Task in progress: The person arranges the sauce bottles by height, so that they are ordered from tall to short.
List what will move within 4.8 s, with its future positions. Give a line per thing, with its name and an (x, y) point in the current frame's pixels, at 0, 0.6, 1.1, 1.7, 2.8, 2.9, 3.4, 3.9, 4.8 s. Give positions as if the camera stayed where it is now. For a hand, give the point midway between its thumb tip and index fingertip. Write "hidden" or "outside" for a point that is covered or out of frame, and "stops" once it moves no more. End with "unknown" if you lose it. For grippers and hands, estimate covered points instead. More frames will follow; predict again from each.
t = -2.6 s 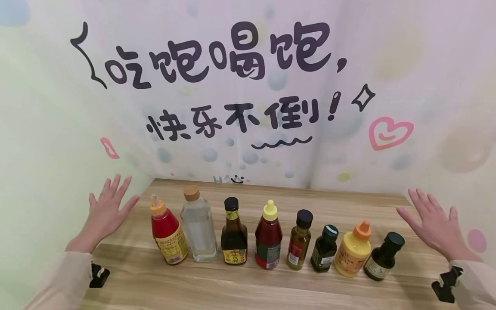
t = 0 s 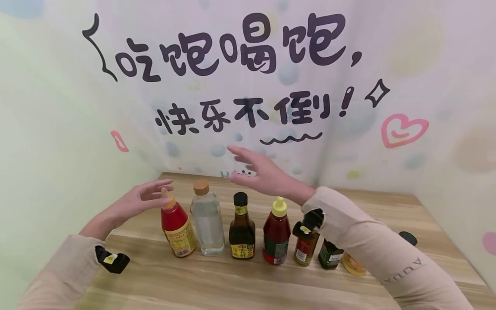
clear bottle with brown cap: (207, 220) (207, 220) (207, 220) (206, 221) (205, 221) (206, 221) (203, 201) (195, 182) (188, 188)
left hand: (171, 191) (174, 199) (176, 203) (177, 206) stops
right hand: (227, 161) (194, 177) (193, 187) (194, 189) (192, 189) (193, 188) (190, 167) (183, 147) (177, 159)

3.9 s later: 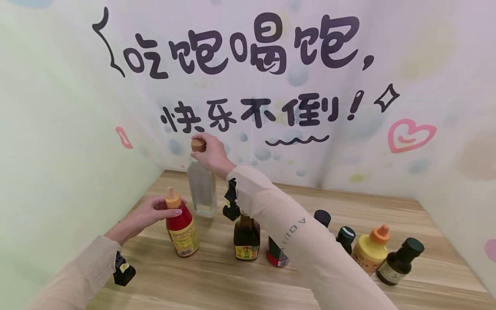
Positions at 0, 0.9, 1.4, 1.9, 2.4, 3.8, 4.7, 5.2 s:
clear bottle with brown cap: (202, 182) (193, 187) stops
dark red squeeze bottle with yellow cap: (276, 249) (276, 249) (276, 249) (276, 249) (276, 249) (276, 249) (286, 231) (286, 233)
right hand: (191, 146) (183, 158) (181, 158) (181, 149) (178, 130) (277, 180) (277, 207) (278, 212)

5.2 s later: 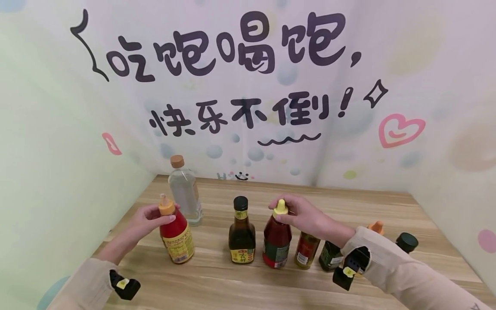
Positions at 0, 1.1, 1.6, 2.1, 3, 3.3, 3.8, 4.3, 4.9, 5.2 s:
red squeeze bottle with orange cap: (176, 232) (210, 206) (214, 203) stops
dark red squeeze bottle with yellow cap: (277, 238) (277, 237) (278, 237) (278, 237) (277, 237) (277, 237) (277, 236) (277, 236) (274, 230) (274, 211)
left hand: (176, 211) (212, 185) (216, 183) stops
right hand: (271, 213) (272, 214) (272, 214) (272, 213) (271, 209) (273, 206) (273, 213) (273, 214) (272, 206) (270, 187)

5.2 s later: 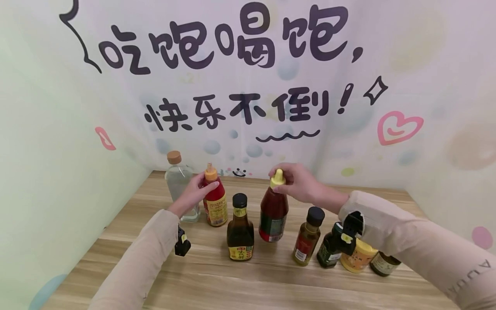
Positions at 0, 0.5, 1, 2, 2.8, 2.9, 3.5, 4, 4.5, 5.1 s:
dark red squeeze bottle with yellow cap: (274, 209) (260, 188) (249, 190) stops
left hand: (216, 177) (216, 178) (217, 179) (217, 179) (217, 178) (217, 178) (211, 164) (209, 154) (224, 153) (252, 193)
right hand: (270, 184) (257, 162) (244, 165) (237, 174) (244, 165) (248, 161) (275, 147) (283, 153) (297, 174) (306, 206)

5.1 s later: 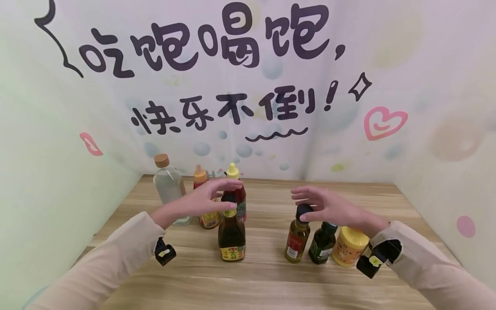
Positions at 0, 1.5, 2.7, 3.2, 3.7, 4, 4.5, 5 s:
dark sauce bottle with yellow label and black cap: (231, 232) (232, 232) (259, 208) (265, 204) stops
left hand: (239, 194) (238, 208) (269, 185) (275, 181) stops
right hand: (293, 204) (295, 216) stops

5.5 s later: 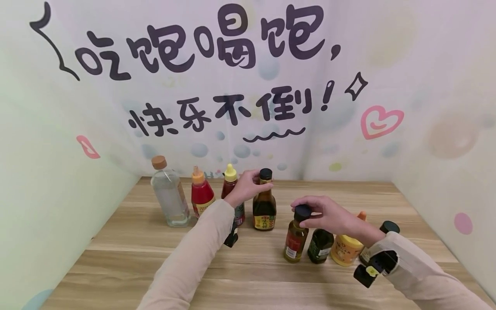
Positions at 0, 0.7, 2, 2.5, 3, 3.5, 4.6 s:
slim amber bottle with red label and black cap: (297, 235) (294, 214) (289, 202) stops
left hand: (271, 181) (271, 181) (271, 181) (271, 181) (271, 181) (270, 179) (302, 175)
right hand: (293, 215) (291, 191) (287, 180) (287, 182) (288, 182) (290, 179) (336, 179)

